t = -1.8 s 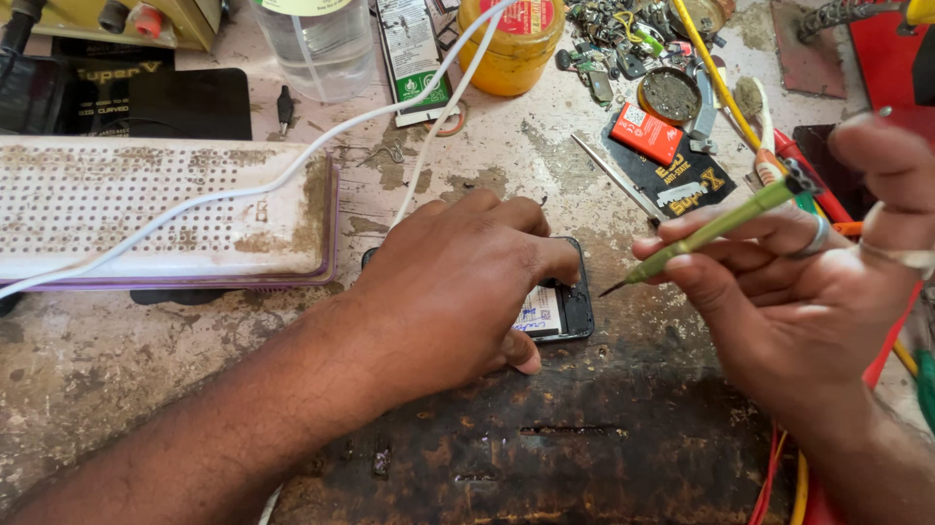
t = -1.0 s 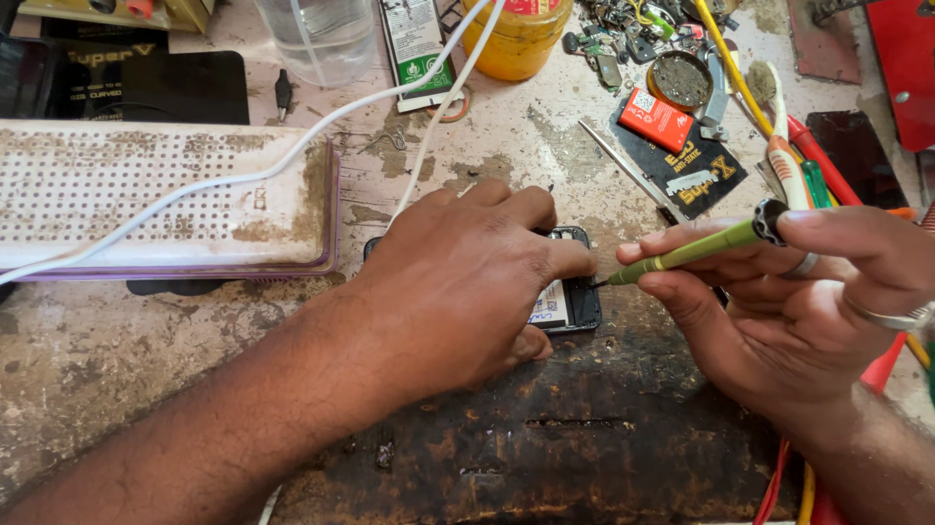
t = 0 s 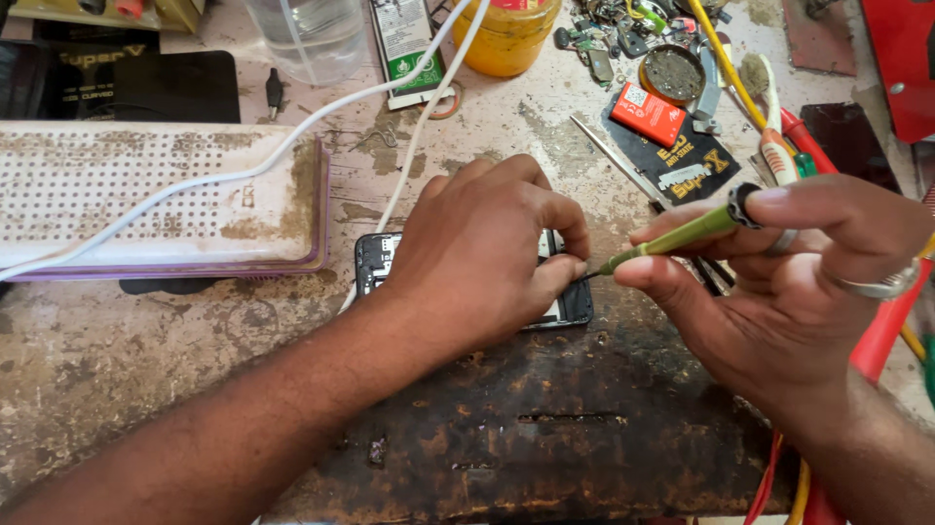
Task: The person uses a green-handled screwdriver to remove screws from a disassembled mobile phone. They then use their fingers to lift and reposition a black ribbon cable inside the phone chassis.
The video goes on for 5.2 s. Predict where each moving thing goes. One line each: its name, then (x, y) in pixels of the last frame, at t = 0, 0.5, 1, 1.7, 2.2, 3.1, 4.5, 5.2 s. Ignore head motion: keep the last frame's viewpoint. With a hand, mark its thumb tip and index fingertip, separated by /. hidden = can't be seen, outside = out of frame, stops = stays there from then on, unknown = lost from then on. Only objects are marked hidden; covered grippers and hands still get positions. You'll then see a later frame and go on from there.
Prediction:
green-handled screwdriver: (672, 239) (664, 234) (660, 249) (664, 248) (658, 244) (658, 241) (820, 140) (724, 151)
left hand: (576, 273)/(574, 260) (566, 264)/(569, 260) (564, 262)/(568, 261) (562, 264)/(564, 262) (558, 269)/(566, 264) (564, 270)/(566, 262) (570, 280)/(568, 262) (570, 337)/(537, 213)
right hand: (650, 262)/(771, 193) (648, 265)/(730, 191) (628, 275)/(730, 205) (632, 270)/(732, 204) (634, 272)/(727, 195) (630, 283)/(746, 203) (721, 177)/(880, 81) (709, 191)/(713, 166)

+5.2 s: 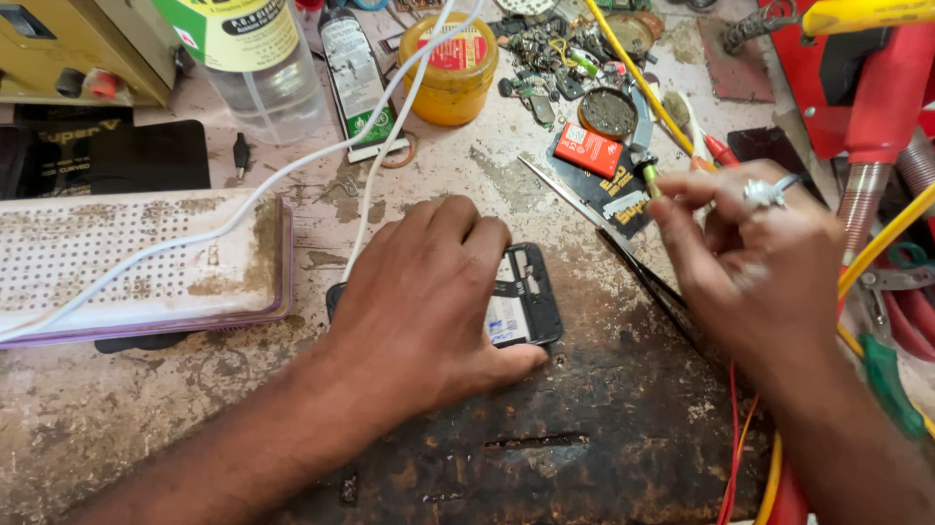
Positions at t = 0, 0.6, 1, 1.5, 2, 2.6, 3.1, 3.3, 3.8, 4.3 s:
opened black mobile phone: (446, 306) (485, 292) (527, 267) (532, 222) (534, 227) (521, 236) (512, 245) (508, 244) (465, 340) (449, 333)
black tweezers: (654, 292) (654, 292) (654, 292) (654, 292) (654, 292) (654, 292) (654, 292) (654, 292) (654, 292) (692, 196)
left hand: (530, 364)/(490, 249) (579, 357)/(549, 232) (526, 198)/(524, 145) (507, 181)/(528, 131) (510, 188)/(537, 144) (504, 196)/(517, 153) (496, 165)/(506, 127) (494, 171)/(507, 136) (523, 249)/(506, 216) (539, 287)/(522, 250)
right hand: (646, 218)/(649, 194) (610, 281)/(577, 244) (581, 192)/(561, 160) (568, 174)/(562, 130) (562, 189)/(568, 147) (555, 203)/(562, 164) (548, 183)/(541, 132) (552, 187)/(549, 141) (663, 253)/(675, 235) (664, 252)/(673, 207)

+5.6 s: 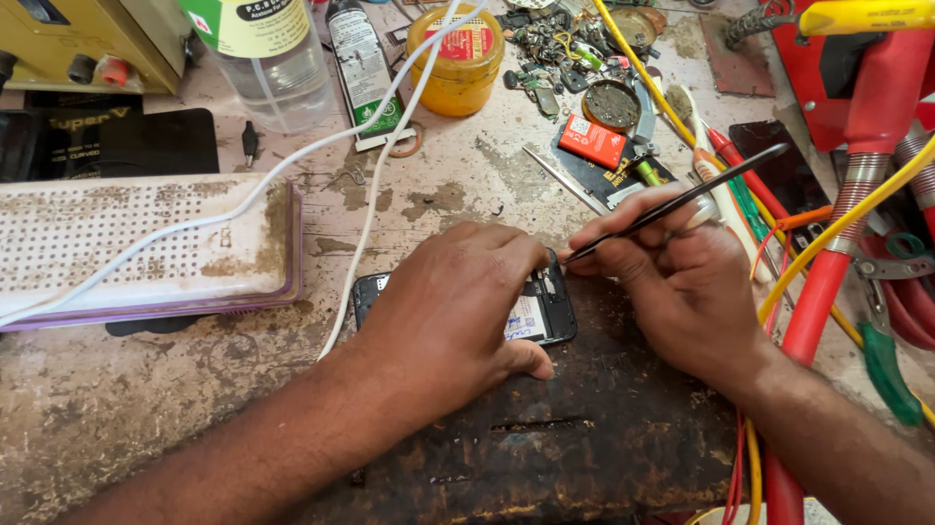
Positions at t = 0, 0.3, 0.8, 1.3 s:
black tweezers: (675, 203) (660, 212) (665, 211) (660, 220)
right hand: (611, 244)/(607, 227) (598, 250)/(598, 237) (603, 247)/(603, 231) (590, 254)/(598, 239)

